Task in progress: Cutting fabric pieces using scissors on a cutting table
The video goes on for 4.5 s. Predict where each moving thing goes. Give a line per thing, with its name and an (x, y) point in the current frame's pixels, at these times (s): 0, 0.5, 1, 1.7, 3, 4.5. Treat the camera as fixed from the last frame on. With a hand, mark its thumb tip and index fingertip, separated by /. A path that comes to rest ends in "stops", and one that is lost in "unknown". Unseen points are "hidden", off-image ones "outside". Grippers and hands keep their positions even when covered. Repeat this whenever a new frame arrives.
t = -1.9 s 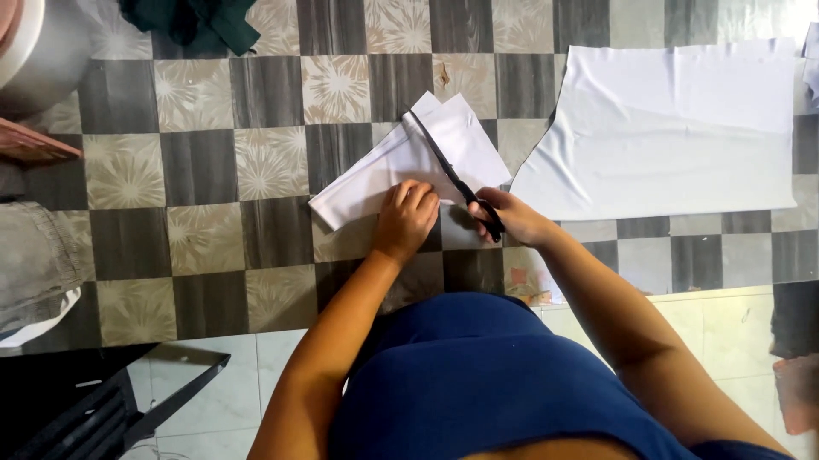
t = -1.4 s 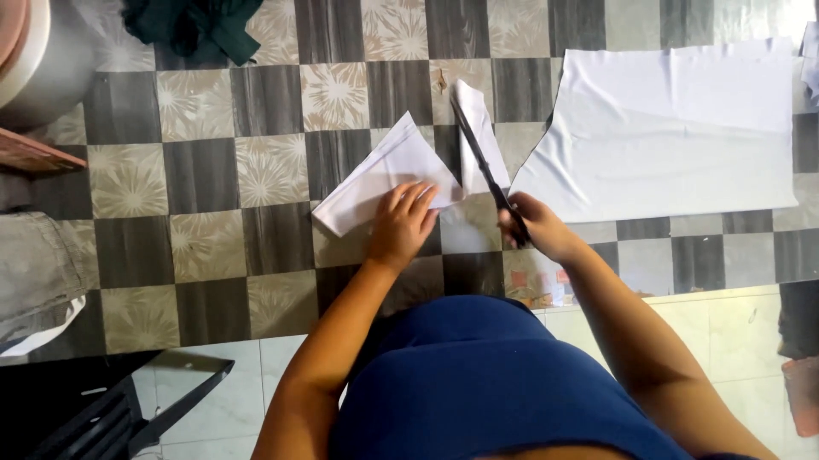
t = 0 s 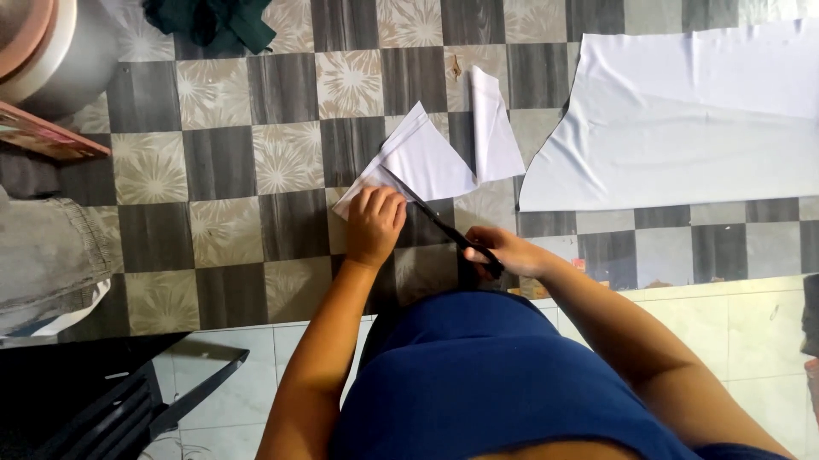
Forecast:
black-handled scissors: (445, 227) (467, 202) (570, 213) (809, 227) (794, 191) (711, 198)
small folded white fabric piece: (409, 164) (411, 165) (426, 119) (657, 64) hidden hidden
narrow white fabric offcut: (494, 130) (494, 130) (494, 130) (660, 98) hidden hidden
large white fabric panel: (685, 121) (685, 121) (685, 121) (685, 121) (654, 124) (478, 121)
left hand: (404, 200)/(401, 200) (395, 195)/(396, 193) (424, 138)/(428, 116) (660, 75)/(651, 50) (619, 169)/(613, 132) (498, 203)/(472, 177)
right hand: (459, 255)/(469, 259) (478, 241)/(480, 230) (579, 252)/(573, 246) (817, 269)/(789, 265) (794, 241)/(796, 231) (736, 243)/(733, 224)

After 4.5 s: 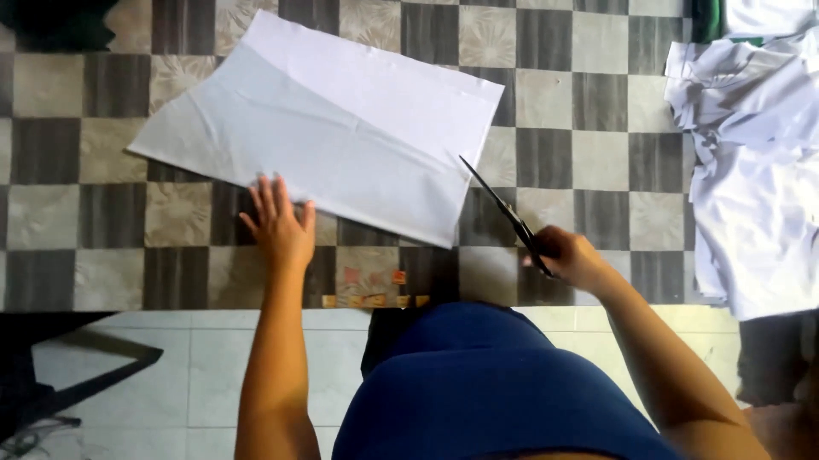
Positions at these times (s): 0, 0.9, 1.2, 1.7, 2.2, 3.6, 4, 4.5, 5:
black-handled scissors: (512, 217) (552, 119) (491, 70) (471, 63) (469, 63) (558, 225) (566, 156) (557, 107) (540, 109)
large white fabric panel: (330, 130) (331, 130) (328, 133) (324, 138) (324, 139) (357, 156) (350, 151) (359, 128) (347, 134)
left hand: (311, 206)/(279, 179) (458, 215)/(454, 215) (458, 214)/(454, 216) (463, 214)/(460, 216) (464, 217)/(458, 213) (442, 276)/(441, 272) (465, 235)/(460, 228) (469, 219)/(463, 216) (450, 216)/(458, 221)
right hand: (529, 263)/(533, 245) (567, 167)/(581, 145) (514, 125)/(523, 99) (491, 108)/(499, 87) (491, 109)/(499, 87) (602, 241)/(589, 238) (596, 196)/(597, 168) (520, 156)/(526, 126) (542, 151)/(537, 130)

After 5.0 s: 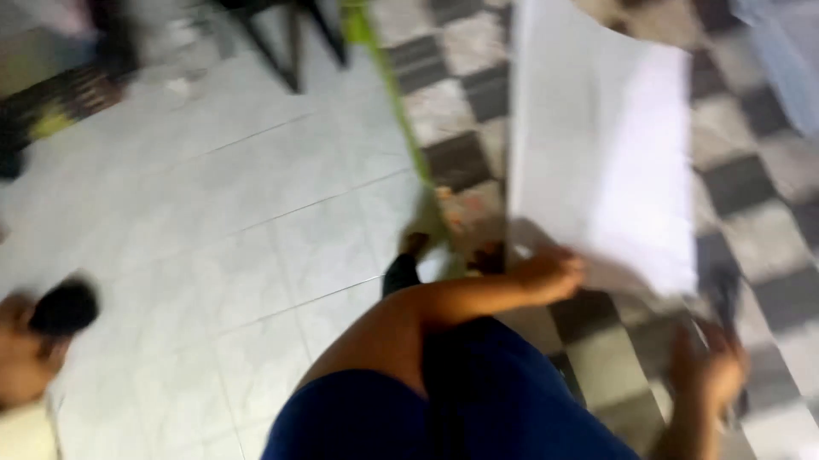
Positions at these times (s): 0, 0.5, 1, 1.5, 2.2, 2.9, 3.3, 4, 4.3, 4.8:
black-handled scissors: (727, 326) (741, 361) stops
large white fabric panel: (599, 153) (585, 167) (580, 172) (579, 172) (576, 165) (576, 165) (565, 171) (572, 165) (578, 161) (581, 158)
left hand: (578, 267)/(577, 277) (583, 288)/(582, 286) (589, 285)/(589, 285) (595, 285)/(594, 285) (584, 253)/(597, 217) (592, 140)/(604, 94) (665, 41)/(673, 32) (664, 45)/(671, 40) (669, 41)/(675, 38) (672, 41)/(680, 32)
right hand: (689, 339)/(707, 327) (677, 296)/(688, 299) (687, 290)/(697, 296) (691, 289)/(704, 301) (620, 278)/(644, 259) (639, 212)/(673, 184) (650, 222)/(689, 196) (655, 223)/(694, 200) stops

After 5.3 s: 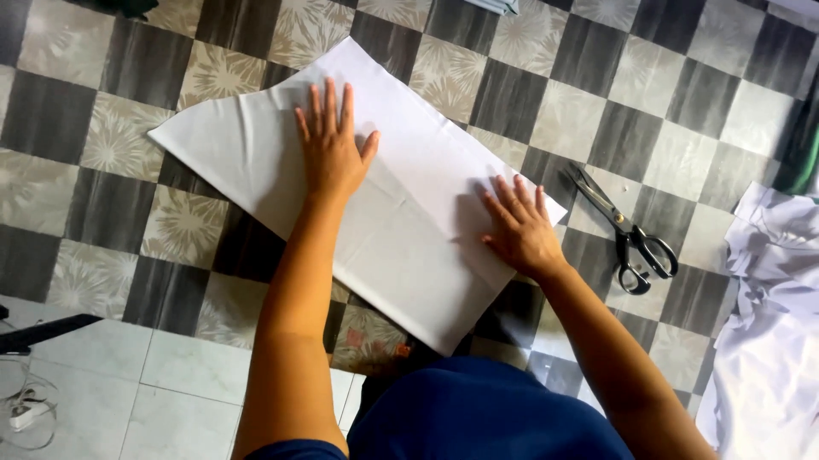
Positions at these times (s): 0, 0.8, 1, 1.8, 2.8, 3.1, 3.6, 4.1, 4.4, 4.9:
black-handled scissors: (622, 226) (626, 227) (619, 221) (597, 271) (604, 361) (586, 351) (588, 363) (566, 348) (567, 337) (570, 323)
large white fabric panel: (367, 189) (367, 189) (367, 189) (367, 189) (405, 216) (408, 225) (420, 237) (423, 248) stops
left hand: (376, 137)/(351, 91) (447, 275)/(433, 240) (462, 278)/(447, 244) (447, 308)/(420, 283) (455, 365)/(460, 364) (455, 369)/(460, 367) (456, 372)/(460, 372) (459, 376)/(464, 376) (455, 374)/(461, 376) (463, 369)/(460, 370)
right hand: (485, 238)/(487, 195) (618, 280)/(631, 260) (634, 271)/(646, 251) (624, 320)/(625, 295) (641, 404)/(629, 404) (622, 395)/(613, 395) (629, 409)/(612, 403) (612, 391)/(586, 388) (604, 380)/(588, 376) (611, 364)/(597, 360)

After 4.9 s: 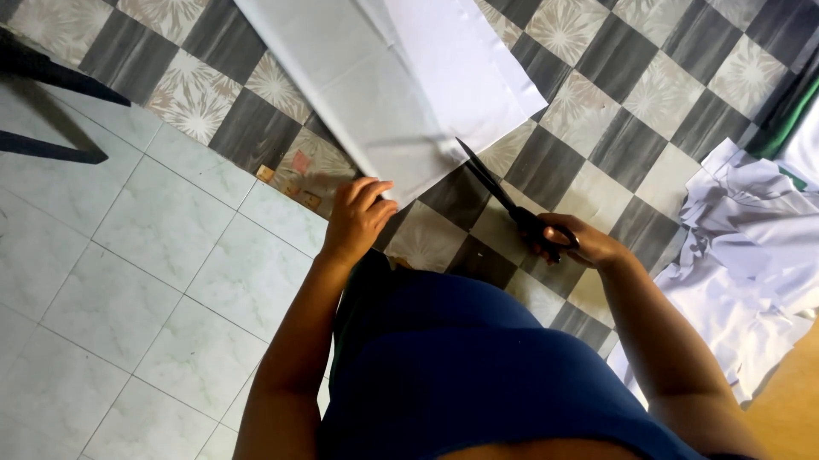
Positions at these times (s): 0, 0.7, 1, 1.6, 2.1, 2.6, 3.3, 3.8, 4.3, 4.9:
black-handled scissors: (514, 210) (515, 201) (521, 201) (610, 152) stops
large white fabric panel: (392, 77) (393, 75) (393, 75) (396, 64) (389, 25) outside outside outside outside outside
left hand: (396, 207)/(393, 205) (393, 206)/(395, 204) (393, 207)/(394, 204) (411, 198)/(407, 196) (430, 98)/(433, 92) (475, 19)/(481, 20) (480, 14)/(485, 16) (493, 29)/(503, 24) (495, 28)/(493, 28) (495, 23)/(509, 7)
right hand: (539, 227)/(529, 238) (537, 220)/(531, 230) (544, 223)/(545, 231) (605, 204)/(634, 178) (612, 168)/(621, 154) (532, 97)/(532, 95) (526, 93)/(532, 94) (530, 94)/(535, 94) stops

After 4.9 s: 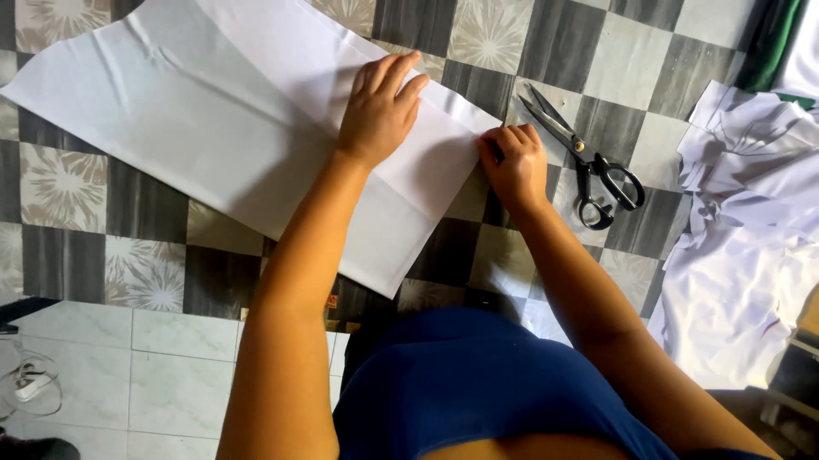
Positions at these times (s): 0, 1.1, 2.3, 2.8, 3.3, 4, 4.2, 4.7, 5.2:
black-handled scissors: (585, 155) (585, 155) (583, 151) (544, 319) (495, 330) (467, 310) (467, 314) (466, 319) (449, 316)
large white fabric panel: (269, 120) (285, 165) (293, 197) (318, 195) (326, 214) (329, 221) (329, 221) (330, 218) (322, 214)
left hand: (413, 95)/(421, 76) (287, 200)/(241, 164) (380, 306)/(357, 271) (406, 293)/(402, 290) (400, 294)/(399, 300) stops
right hand: (484, 141)/(486, 139) (408, 230)/(395, 190) (590, 211)/(609, 174) (579, 359)/(556, 332) (526, 362)/(517, 350) (491, 343)/(487, 334) (488, 345)/(484, 338) (486, 354)/(482, 343) (462, 352)/(459, 336)

